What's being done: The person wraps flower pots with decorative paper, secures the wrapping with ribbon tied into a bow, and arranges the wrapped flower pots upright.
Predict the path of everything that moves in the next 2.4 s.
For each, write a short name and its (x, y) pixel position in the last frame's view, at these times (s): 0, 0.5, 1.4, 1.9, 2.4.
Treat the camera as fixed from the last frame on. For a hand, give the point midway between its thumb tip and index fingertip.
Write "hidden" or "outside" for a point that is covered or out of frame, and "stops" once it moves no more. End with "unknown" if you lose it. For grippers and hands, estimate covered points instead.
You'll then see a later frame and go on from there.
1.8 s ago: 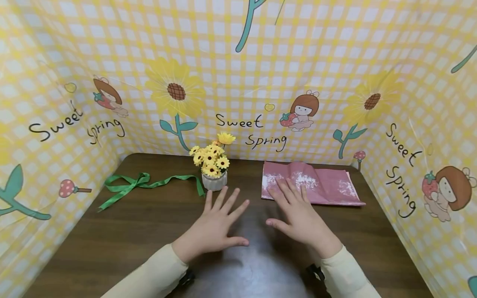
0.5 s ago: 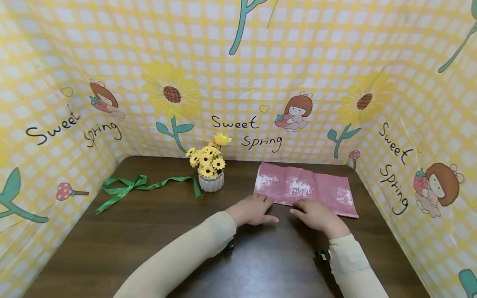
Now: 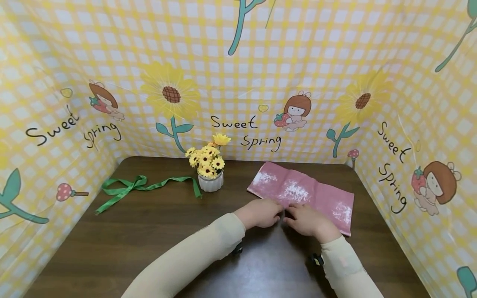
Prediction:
pink wrapping paper: (302, 193) (305, 196) (303, 209) (305, 215) (293, 209)
left hand: (271, 214) (270, 215) (272, 210) (269, 208) (260, 202)
right hand: (276, 211) (280, 219) (293, 210) (320, 203) (315, 211)

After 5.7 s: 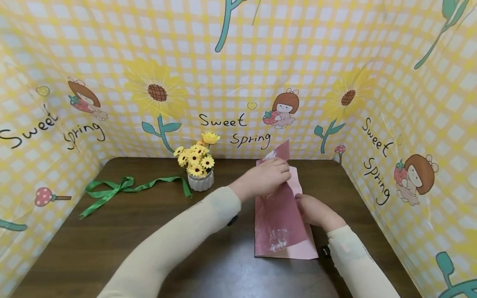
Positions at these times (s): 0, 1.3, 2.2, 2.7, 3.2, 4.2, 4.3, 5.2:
pink wrapping paper: (280, 209) (262, 207) stops
left hand: (275, 178) (217, 212) (218, 209) (218, 209) (218, 209) (190, 179) (187, 175) (195, 170)

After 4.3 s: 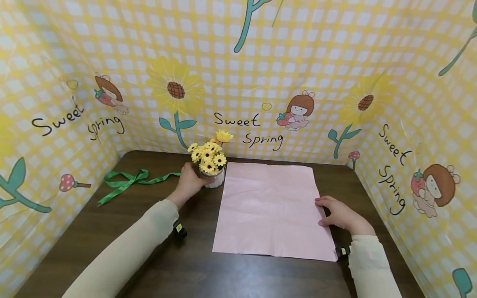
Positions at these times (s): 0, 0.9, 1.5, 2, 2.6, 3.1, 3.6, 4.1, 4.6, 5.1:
pink wrapping paper: (272, 207) (271, 207) (270, 205) (260, 209) (244, 222) (239, 227) (237, 228) (234, 223) stops
white pot of yellow flowers: (210, 162) (213, 161) (223, 148) (214, 153) (245, 186) (241, 193) (238, 195) (238, 195) (240, 189) (255, 189)
left hand: (199, 171) (207, 168) (224, 153) (217, 158) (238, 191) (234, 201) (230, 200) (230, 204) (231, 202) (236, 196)
right hand: (307, 212) (306, 211) (305, 211) (296, 213) (282, 219) (278, 222) (276, 225) (250, 212) (232, 200) (242, 195)

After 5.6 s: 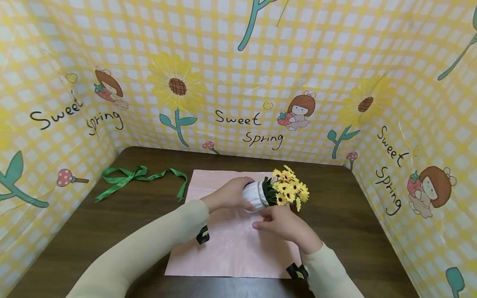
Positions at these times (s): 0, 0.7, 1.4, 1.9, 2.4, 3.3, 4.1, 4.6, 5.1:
pink wrapping paper: (234, 220) (234, 220) (234, 220) (234, 220) (235, 220) (236, 222) (238, 218) (245, 221) (250, 222)
white pot of yellow flowers: (274, 191) (278, 201) (277, 202) (277, 202) (277, 202) (278, 201) (279, 201) (276, 202) (272, 203)
left hand: (247, 194) (257, 198) (229, 188) (176, 198) (179, 206) (179, 207) (189, 190) (219, 178) (247, 177)
right hand: (247, 219) (255, 198) (255, 196) (256, 196) (255, 197) (257, 200) (256, 199) (252, 201) (246, 203)

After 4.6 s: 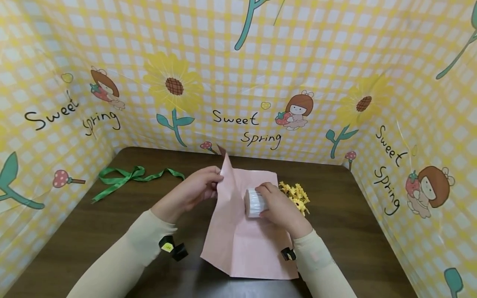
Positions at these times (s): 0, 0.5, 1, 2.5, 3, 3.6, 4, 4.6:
pink wrapping paper: (241, 222) (247, 223) (253, 218) (259, 215) (266, 214) (264, 207) (260, 199) (258, 197)
white pot of yellow flowers: (274, 202) (270, 203) (286, 200) (296, 219) (291, 195) (268, 173) (256, 168) (253, 168)
left hand: (216, 178) (244, 178) (263, 187) (248, 195) (249, 197) (249, 197) (243, 198) (207, 187)
right hand: (250, 201) (244, 203) (244, 197) (276, 196) (286, 190) (278, 197) (250, 197) (242, 198)

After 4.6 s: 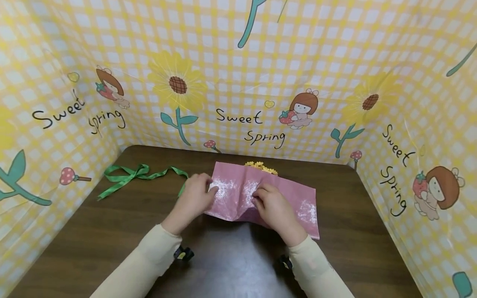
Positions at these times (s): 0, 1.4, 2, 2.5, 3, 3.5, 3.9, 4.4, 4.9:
left hand: (210, 186) (215, 189) (244, 208) (248, 208) (248, 208) (248, 209) (248, 210) (246, 206) (206, 194)
right hand: (245, 197) (245, 197) (259, 191) (301, 209) (313, 207) (316, 207) (261, 194) (249, 196) (246, 196)

